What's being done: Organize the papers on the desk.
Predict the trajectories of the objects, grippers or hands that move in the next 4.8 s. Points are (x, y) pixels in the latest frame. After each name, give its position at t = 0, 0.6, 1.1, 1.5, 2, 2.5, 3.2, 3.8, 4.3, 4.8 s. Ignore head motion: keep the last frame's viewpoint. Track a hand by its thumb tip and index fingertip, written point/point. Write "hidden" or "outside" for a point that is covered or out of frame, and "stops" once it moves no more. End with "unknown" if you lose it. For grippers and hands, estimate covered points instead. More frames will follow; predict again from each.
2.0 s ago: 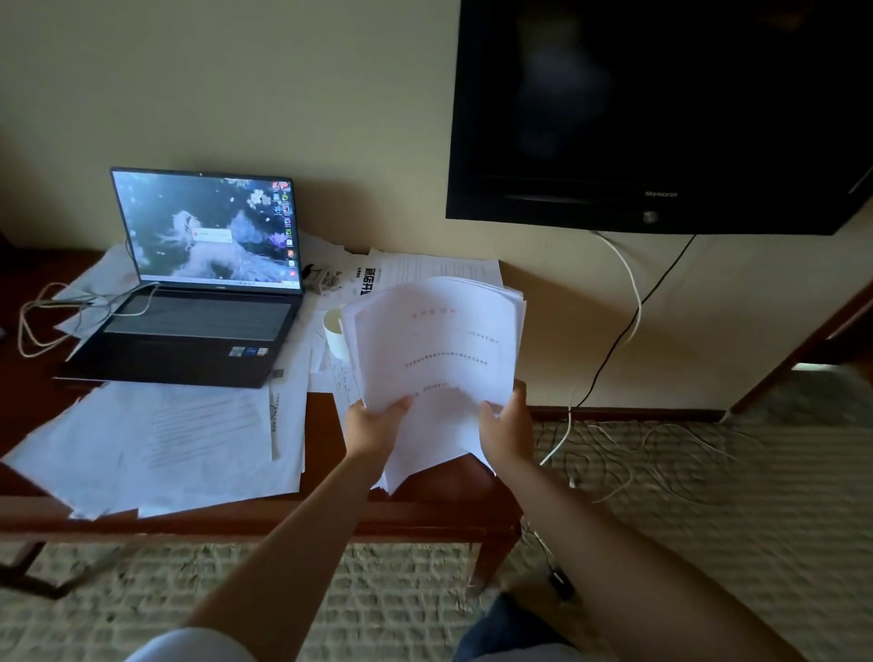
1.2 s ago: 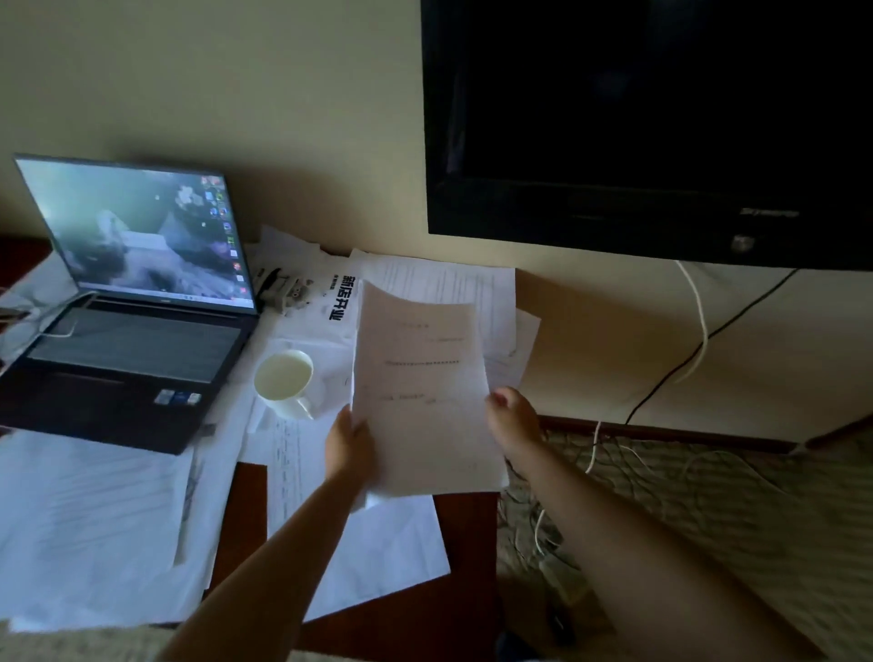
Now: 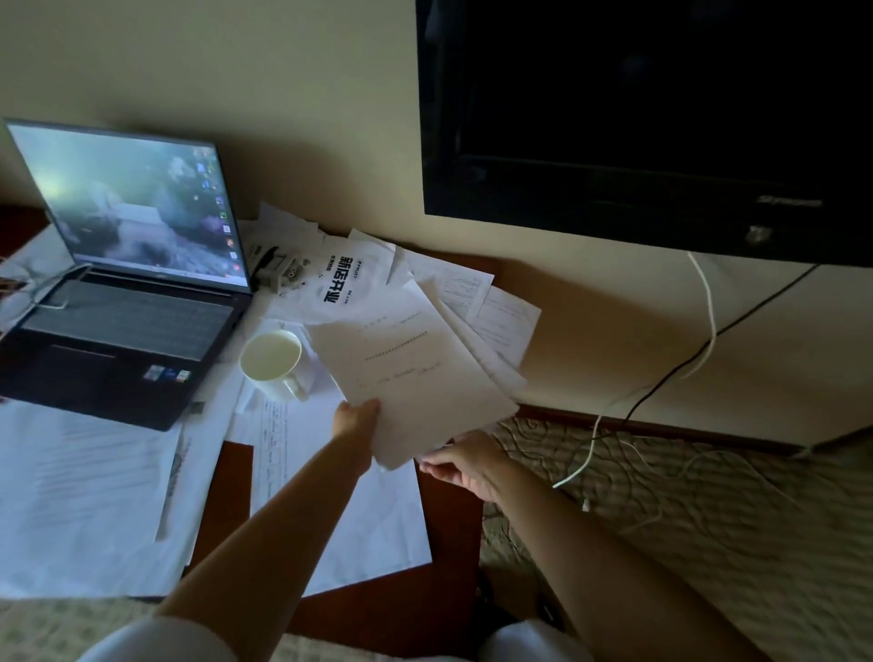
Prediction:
stack of white papers: (409, 375) (408, 389) (407, 390) (415, 421) (418, 375) (367, 419) (360, 444) (367, 438) (388, 398) (519, 409)
white sheet with printed text: (471, 348) (469, 367) hidden hidden hidden hidden hidden hidden hidden hidden
left hand: (377, 405)/(373, 404) (371, 425)/(370, 415) (373, 412)/(353, 408) (374, 449)/(376, 435) (351, 422)/(326, 390) (311, 388)/(273, 363) (314, 386)/(288, 372) (322, 405)/(291, 384) (339, 410)/(320, 395) (394, 408)/(402, 413)
right hand: (421, 462)/(419, 449) (509, 429)/(514, 418) (496, 396)/(505, 407) (485, 450)/(484, 423) (466, 444)/(471, 414) (453, 374)/(499, 318) (483, 341)/(490, 344) (403, 407)/(415, 404) (428, 426)/(439, 415) (575, 429)/(570, 423)

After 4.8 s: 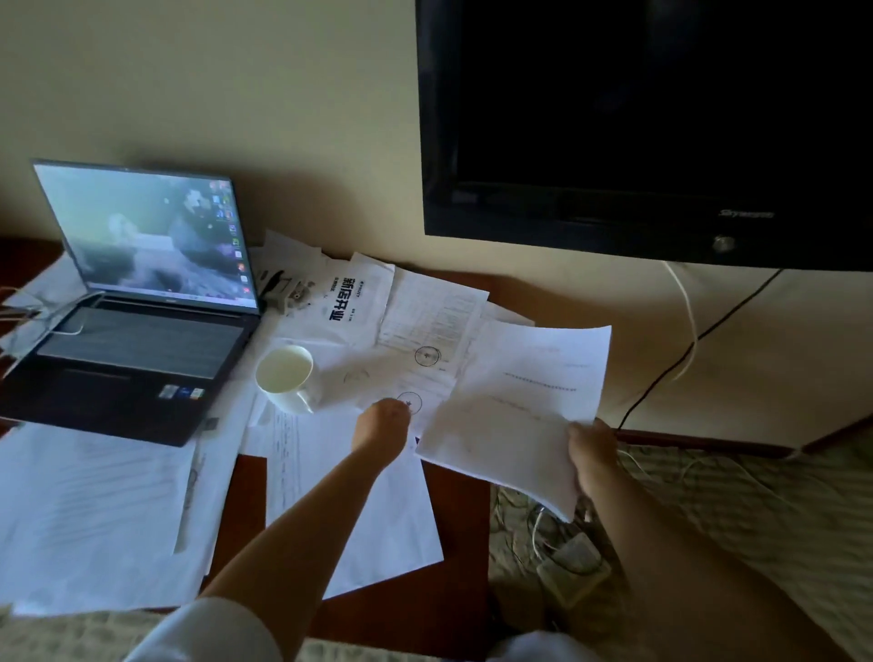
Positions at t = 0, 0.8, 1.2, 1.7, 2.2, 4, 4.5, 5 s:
stack of white papers: (518, 412) (505, 414) (513, 453) (486, 524) (461, 517) hidden (519, 524) (499, 528)
text sheet with two round stamps: (420, 399) (420, 405) (398, 475) (374, 515) (376, 439) (411, 524) (411, 504) (409, 479)
left hand: (401, 415)/(409, 420) (390, 409)/(386, 397) (352, 429)/(363, 427) (378, 398)/(391, 381) (359, 418)/(374, 391) (343, 563)/(326, 591) (337, 524)/(343, 538) (356, 590)/(381, 568)
right hand: (572, 428)/(567, 424) (558, 424)/(550, 425) (596, 450)/(590, 442) (548, 464)/(539, 478) (498, 447)/(504, 458) unknown

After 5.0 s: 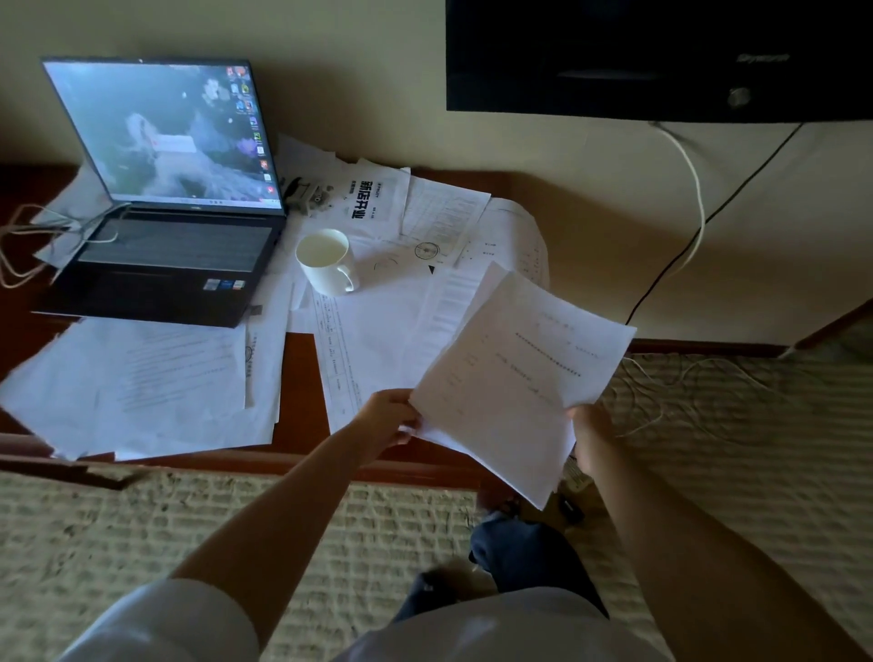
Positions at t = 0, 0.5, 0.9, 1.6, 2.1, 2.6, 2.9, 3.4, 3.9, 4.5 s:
stack of white papers: (527, 382) (523, 392) (497, 401) (431, 260) (437, 301) (433, 302) (433, 304) (430, 301) (435, 296) (450, 383)
text sheet with two round stamps: (447, 334) (451, 348) (505, 286) (471, 90) hidden hidden hidden hidden hidden hidden
left hand: (409, 425)/(428, 410) (424, 376)/(417, 377) (431, 360)/(404, 356) (390, 281)/(360, 272) (402, 308)/(348, 251) (355, 292)/(353, 267) (338, 302)/(353, 282) (333, 308)/(346, 288) (339, 298)/(353, 286) (375, 364)/(380, 337)
right hand: (564, 413)/(561, 407) (578, 413)/(581, 410) (555, 404)/(549, 395) (508, 300)/(518, 289) (520, 316)/(520, 287) (520, 294)/(530, 254) (519, 302)/(533, 260) (508, 309)/(522, 264) (510, 295)/(532, 260) (501, 348)/(490, 332)

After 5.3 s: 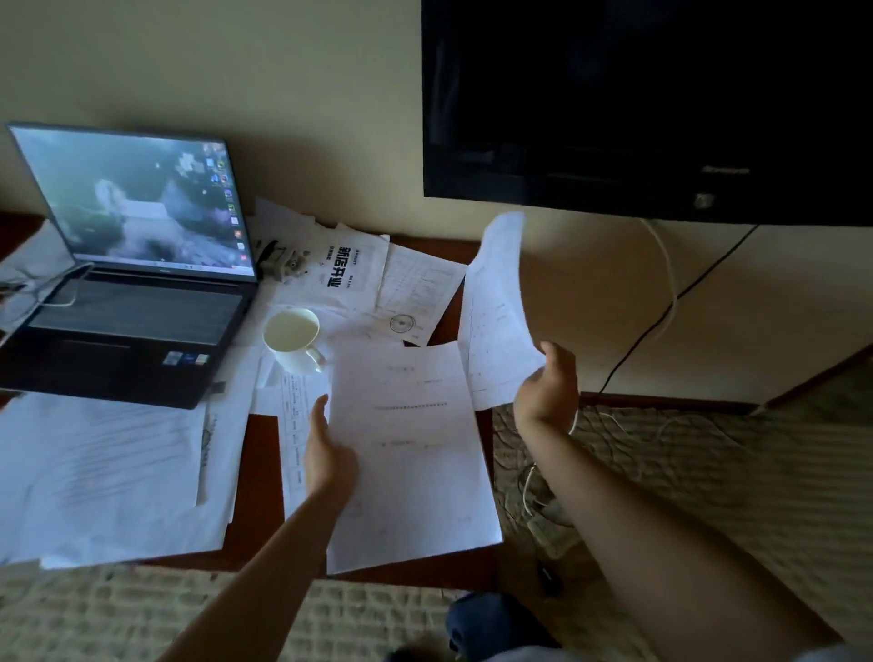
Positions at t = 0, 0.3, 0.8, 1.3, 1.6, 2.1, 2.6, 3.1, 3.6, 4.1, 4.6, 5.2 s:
stack of white papers: (412, 455) (411, 476) (411, 476) (416, 468) (412, 464) (423, 402) (396, 398) (301, 522) (314, 514) (334, 507) (304, 495) (304, 494)
white mug: (293, 340) (293, 340) (293, 340) (293, 340) (293, 340) (293, 340) (293, 340) (293, 340) (293, 340) (293, 340) (293, 340) (314, 348)
sheet with a sparse bordered table: (498, 314) (419, 355) (423, 391) (425, 458) (417, 456) (427, 399) (404, 391) (310, 512) (326, 504) (344, 496) (313, 488) (310, 494)
white sheet with handwritten margin: (303, 423) (303, 423) (303, 423) (303, 423) (303, 423) (303, 423) (303, 423) (380, 422) (358, 424) (373, 449) (370, 470) (384, 463)
left hand: (335, 449)/(325, 396) (366, 432)/(335, 365) (363, 385)/(359, 376) (331, 472)/(321, 446) (342, 460)/(330, 438) (368, 434)/(366, 411) (358, 439)/(340, 429) (243, 531)/(249, 525) (264, 517)/(265, 509) (280, 499)/(279, 496) (223, 498)/(242, 485) (242, 489)/(237, 502)
right hand: (546, 371)/(542, 342) (527, 397)/(502, 376) (492, 391)/(591, 376) (506, 475)/(497, 458) (489, 470)/(486, 447) (492, 441)/(497, 416) (458, 420)/(476, 394) (399, 462)/(424, 445) (409, 414)/(411, 398) (431, 418)/(433, 409) (442, 503)/(451, 490) (344, 363)/(347, 378)

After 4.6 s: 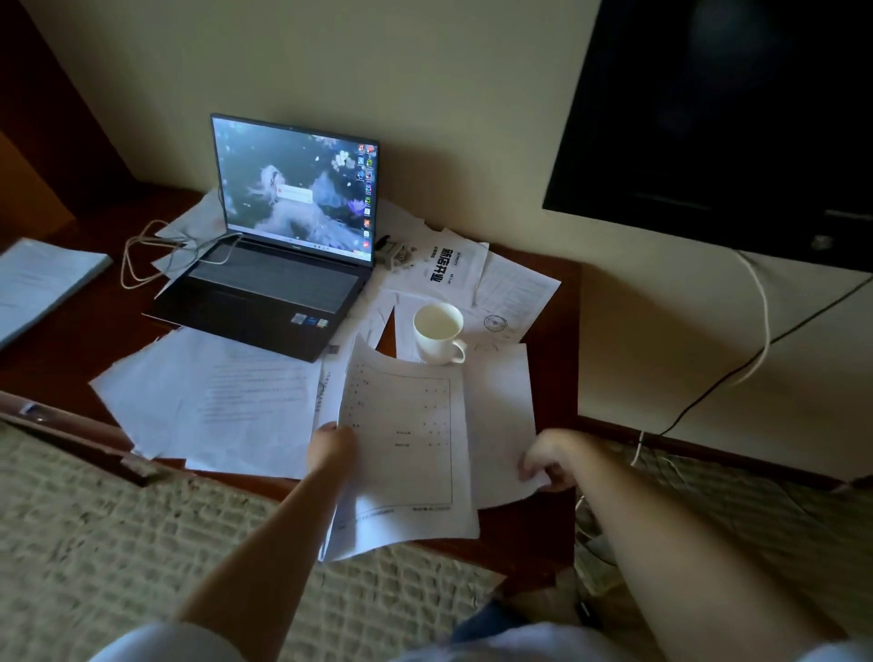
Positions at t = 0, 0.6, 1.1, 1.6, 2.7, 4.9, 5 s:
stack of white papers: (404, 450) (404, 447) (465, 451) (442, 438) (386, 432) (312, 395) (327, 393)
white mug: (439, 333) (455, 306) (547, 312) (564, 325) hidden (550, 342) (550, 342)
sheet with a sparse bordered table: (405, 450) (404, 451) (463, 456) (438, 442) (384, 432) hidden hidden
white sheet with handwritten margin: (498, 420) (528, 406) (528, 406) (528, 406) (493, 324) (312, 390) (325, 387)
plain white sheet: (440, 304) (440, 304) (440, 304) (440, 304) (440, 304) hidden (417, 321)
left hand: (339, 438)/(351, 433) (351, 435)/(349, 444) (413, 418)/(412, 432) (389, 420)/(391, 430) (329, 426)/(334, 421) (257, 395)/(254, 388) (277, 387)/(277, 382)
right hand: (529, 482)/(534, 476) (451, 344)/(449, 359) (545, 339)/(526, 361) (558, 355)/(552, 377) (561, 298)/(556, 283) unknown

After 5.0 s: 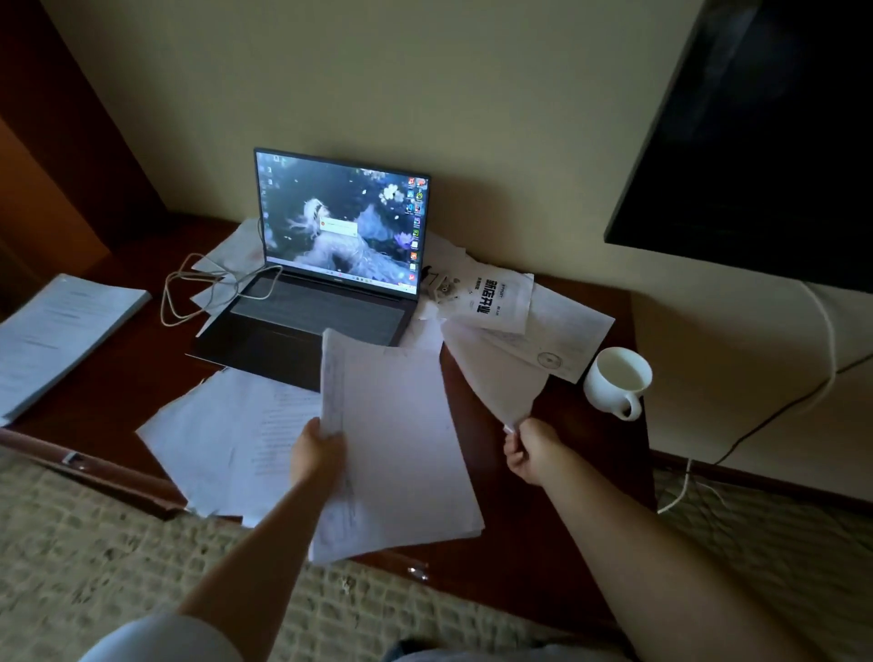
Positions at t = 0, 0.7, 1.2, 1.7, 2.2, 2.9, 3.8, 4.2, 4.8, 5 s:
stack of white papers: (393, 445) (401, 478) (417, 459) (436, 447) (436, 378) (415, 368) (414, 436) (428, 423) (428, 373) (424, 372)
plain white sheet: (494, 371) (400, 465) (410, 456) (431, 441) (437, 372) (417, 363) (396, 455) hidden hidden hidden
stamped sheet with a dense table: (563, 334) (563, 334) (563, 334) (563, 334) (560, 340) (549, 350) (437, 373) (434, 417) (429, 382) (424, 381)
left hand: (336, 436)/(335, 430) (376, 429)/(379, 440) (365, 442)/(369, 424) (394, 441)/(400, 423) (391, 373)/(393, 358) (377, 376)/(378, 353) (368, 385)/(377, 393) (399, 398)/(394, 399) (379, 349)/(387, 353) (376, 352)/(381, 354)
right hand: (520, 436)/(512, 430) (487, 498)/(474, 494) (503, 501)/(499, 490) (474, 460)/(507, 436) (520, 386)/(530, 366) (503, 354)/(505, 357) (400, 406)/(387, 405) (391, 408)/(388, 420) (487, 321)/(517, 306) (498, 298)/(528, 295)

